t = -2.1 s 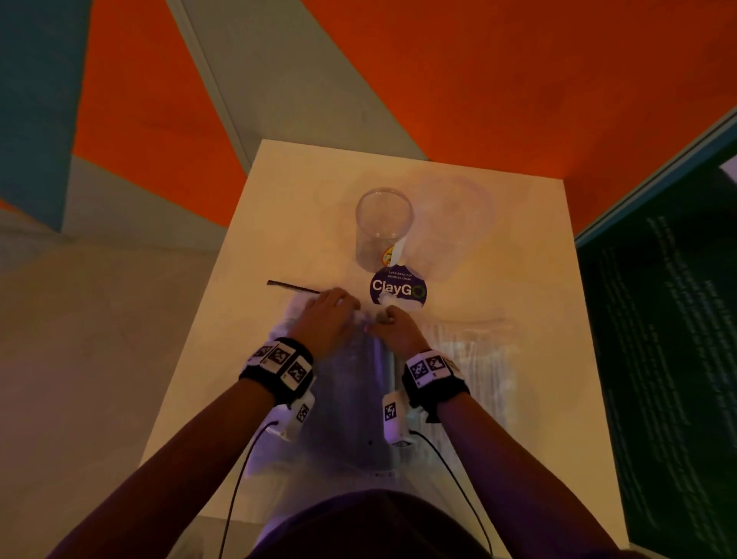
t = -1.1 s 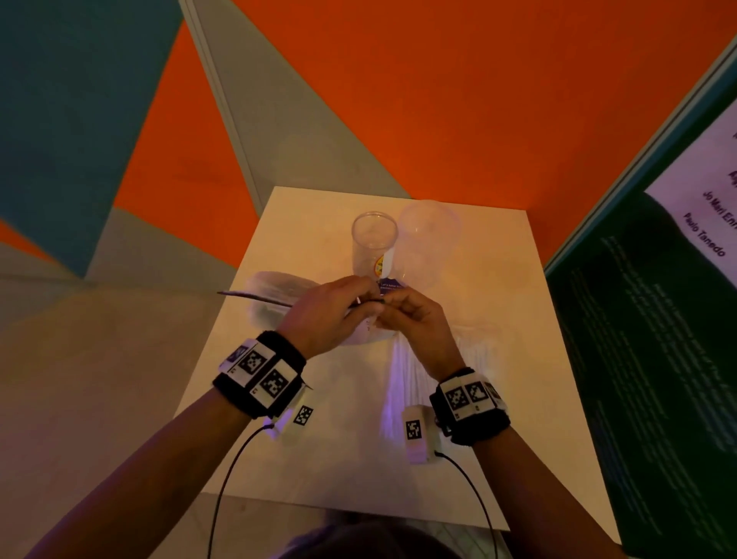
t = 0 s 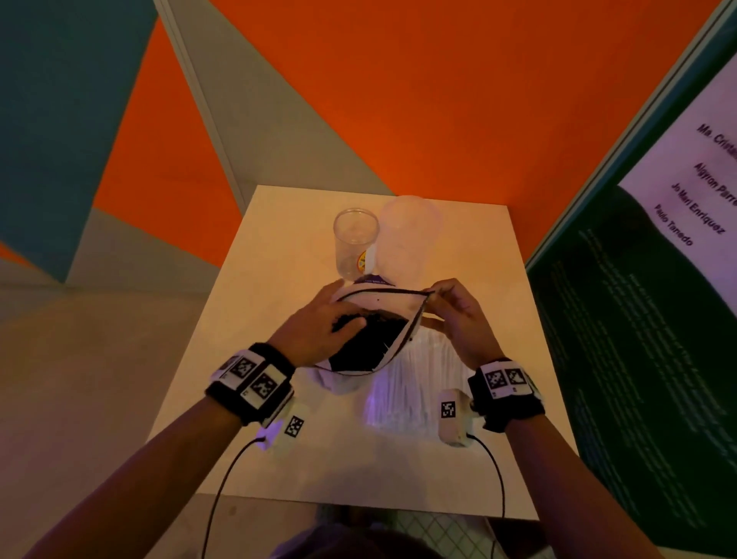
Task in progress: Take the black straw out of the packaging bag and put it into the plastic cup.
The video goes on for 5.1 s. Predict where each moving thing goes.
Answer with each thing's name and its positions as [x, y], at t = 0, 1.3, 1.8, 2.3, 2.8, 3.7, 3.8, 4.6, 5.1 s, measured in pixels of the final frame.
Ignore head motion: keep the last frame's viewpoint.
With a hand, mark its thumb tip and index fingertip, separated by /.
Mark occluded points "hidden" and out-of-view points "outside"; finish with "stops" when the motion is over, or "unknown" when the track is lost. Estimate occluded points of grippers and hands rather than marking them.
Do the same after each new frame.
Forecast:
zip bag of black straws: [363, 337] [357, 292] [375, 325] [357, 309] [333, 374] [328, 373] [326, 372] [324, 368] [324, 366]
large translucent plastic cup: [407, 234] [413, 238] [471, 312] [465, 326] stops
bunch of black straws: hidden hidden hidden hidden hidden hidden hidden [374, 368] [390, 367]
left hand: [361, 319]/[368, 313] [330, 287]/[342, 244] [363, 330]/[392, 292] [382, 319]/[400, 265] [374, 389]/[356, 389] [361, 376]/[366, 352] [357, 375]/[360, 358] [366, 373]/[368, 356] [377, 382]/[385, 351]
right hand: [428, 296]/[428, 297] [418, 251]/[423, 252] [483, 340]/[489, 331] [380, 368]/[397, 330] [408, 393]/[420, 383] [368, 371]/[367, 357] [370, 375]/[371, 355] [371, 379]/[367, 377] [402, 374]/[413, 383]

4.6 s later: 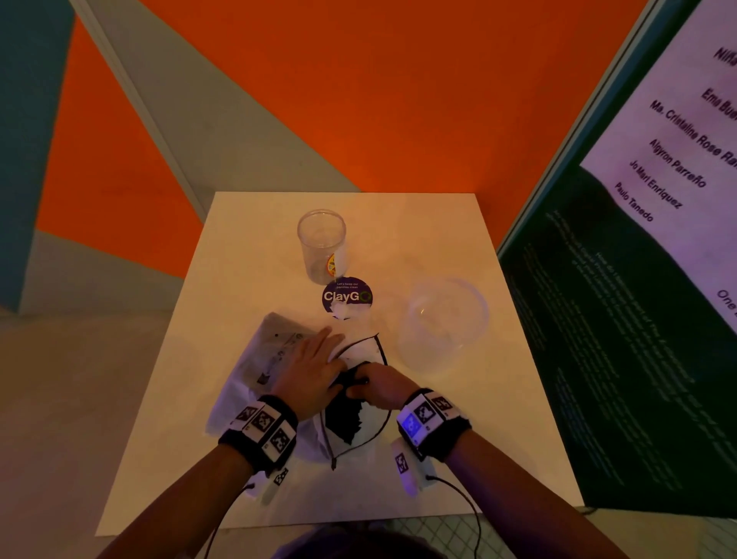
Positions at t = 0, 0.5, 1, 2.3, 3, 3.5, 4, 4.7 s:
bunch of black straws: [351, 377] [365, 377] [416, 293] [430, 323] stops
bunch of black straws: hidden hidden hidden hidden hidden [334, 387] [394, 365] [437, 301]
left hand: [343, 384]/[344, 366] [355, 393]/[360, 360] [408, 313]/[407, 299] [380, 362]/[379, 338] [325, 377]/[341, 354] [324, 375]/[334, 355] [393, 381]/[393, 338] [434, 322]/[426, 305]
right hand: [348, 390]/[345, 387] [379, 383]/[391, 390] [411, 272]/[418, 232] [464, 272]/[462, 254] [331, 396]/[339, 372] [341, 394]/[344, 370] [417, 359]/[418, 354] [438, 287]/[448, 267]

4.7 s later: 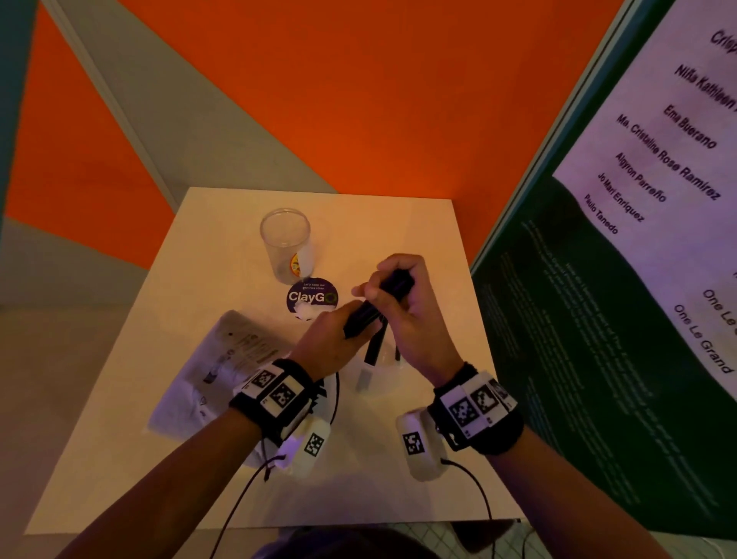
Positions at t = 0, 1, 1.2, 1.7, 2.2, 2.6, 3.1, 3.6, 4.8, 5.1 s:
bunch of black straws: [378, 304] [388, 325] hidden hidden hidden hidden hidden hidden hidden hidden
bunch of black straws: hidden hidden hidden hidden [289, 390] [301, 384] [348, 348] [373, 317] hidden hidden
left hand: [379, 325]/[375, 308] [313, 370]/[313, 364] [292, 376]/[296, 365] [273, 377]/[286, 354] [275, 376]/[286, 354] [302, 401]/[310, 356] [339, 360]/[344, 352] [357, 337]/[359, 329] [278, 374]/[291, 373] [278, 369]/[290, 362]
right hand: [371, 290]/[379, 269] [410, 284]/[419, 255] [379, 290]/[373, 275] [282, 404]/[293, 379] [288, 400]/[297, 385] [314, 384]/[323, 391] [363, 331]/[374, 331] [404, 276]/[405, 255] [322, 335]/[315, 333] [279, 397]/[289, 378]

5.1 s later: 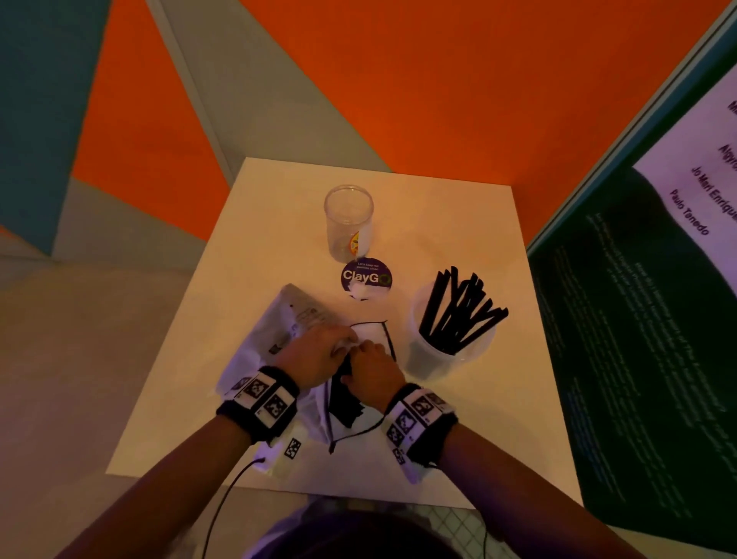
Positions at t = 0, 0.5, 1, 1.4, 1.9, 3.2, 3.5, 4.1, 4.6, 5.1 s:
bunch of black straws: hidden hidden [364, 359] [433, 348] [461, 322] hidden hidden hidden hidden hidden
bunch of black straws: hidden hidden hidden hidden hidden hidden hidden hidden [358, 360] [382, 362]
left hand: [344, 347]/[356, 341] [347, 344]/[358, 337] [351, 359]/[366, 338] [412, 363]/[419, 345] [431, 335]/[435, 326] [358, 365]/[370, 340] [350, 362]/[364, 332] [342, 357]/[362, 332] [345, 358]/[365, 331] [373, 380]/[384, 339]
right hand: [343, 374]/[351, 356] [342, 370]/[354, 350] [376, 367]/[381, 368] [461, 353]/[471, 349] [530, 250]/[474, 271] [453, 309]/[438, 299] [358, 369]/[358, 360] [350, 372]/[358, 350] [360, 377]/[365, 366] [403, 369]/[407, 383]

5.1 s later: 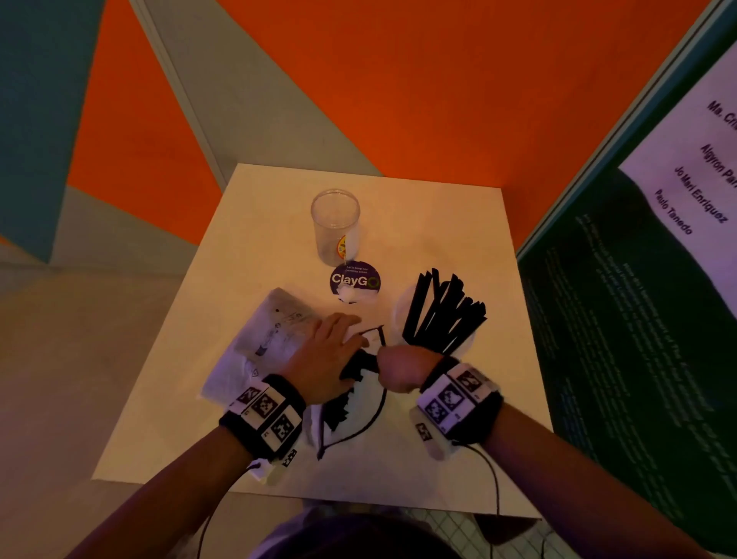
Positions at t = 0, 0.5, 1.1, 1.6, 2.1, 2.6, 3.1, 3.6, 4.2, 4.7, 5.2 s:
bunch of black straws: [363, 363] [430, 324] [476, 273] [508, 281] hidden hidden hidden hidden hidden hidden hidden
left hand: [355, 382]/[366, 341] [411, 334]/[419, 323] [460, 309]/[455, 276] [432, 336]/[408, 264] [432, 344]/[432, 265] [440, 306]/[436, 259] [429, 312]/[407, 246] [353, 356]/[344, 305] [319, 364]/[323, 328] [327, 362]/[331, 325] [342, 360]/[343, 332]
right hand: [383, 370]/[387, 384] [445, 291]/[448, 289] [491, 247]/[514, 222] [522, 252]/[530, 236] [431, 325]/[460, 275] [427, 274]/[444, 242] [432, 279]/[439, 253] [354, 381]/[358, 390] [324, 377]/[333, 357] [329, 381]/[337, 363] [338, 390]/[344, 382]

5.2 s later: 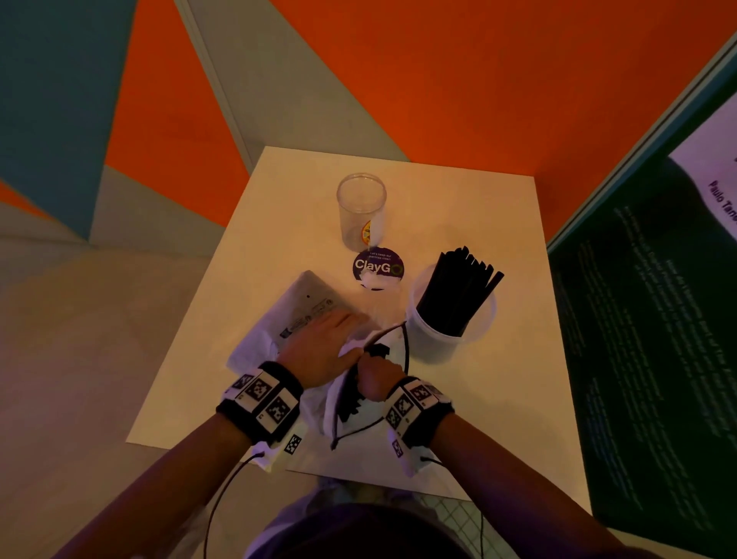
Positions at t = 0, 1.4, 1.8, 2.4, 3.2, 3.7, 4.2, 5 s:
zip bag of black straws: [318, 352] [329, 352] [329, 352] [309, 353] [297, 351] [314, 354] [335, 354] [353, 348]
bunch of black straws: [364, 357] [505, 255] hidden hidden hidden hidden hidden hidden
bunch of black straws: hidden hidden hidden hidden hidden hidden [415, 359] [506, 255]
left hand: [365, 345]/[367, 317] [497, 292]/[495, 259] [422, 329]/[420, 280] [355, 341]/[361, 310] [356, 349]/[361, 314] [360, 350]/[365, 317] [418, 377]/[423, 327] [501, 280]/[503, 261]
right hand: [359, 374]/[365, 367] [526, 224]/[535, 213] [506, 253]/[502, 240] [364, 361]/[356, 367] [345, 367]/[348, 345] [349, 374]/[352, 352] [446, 354]/[446, 360] [505, 241]/[519, 219]

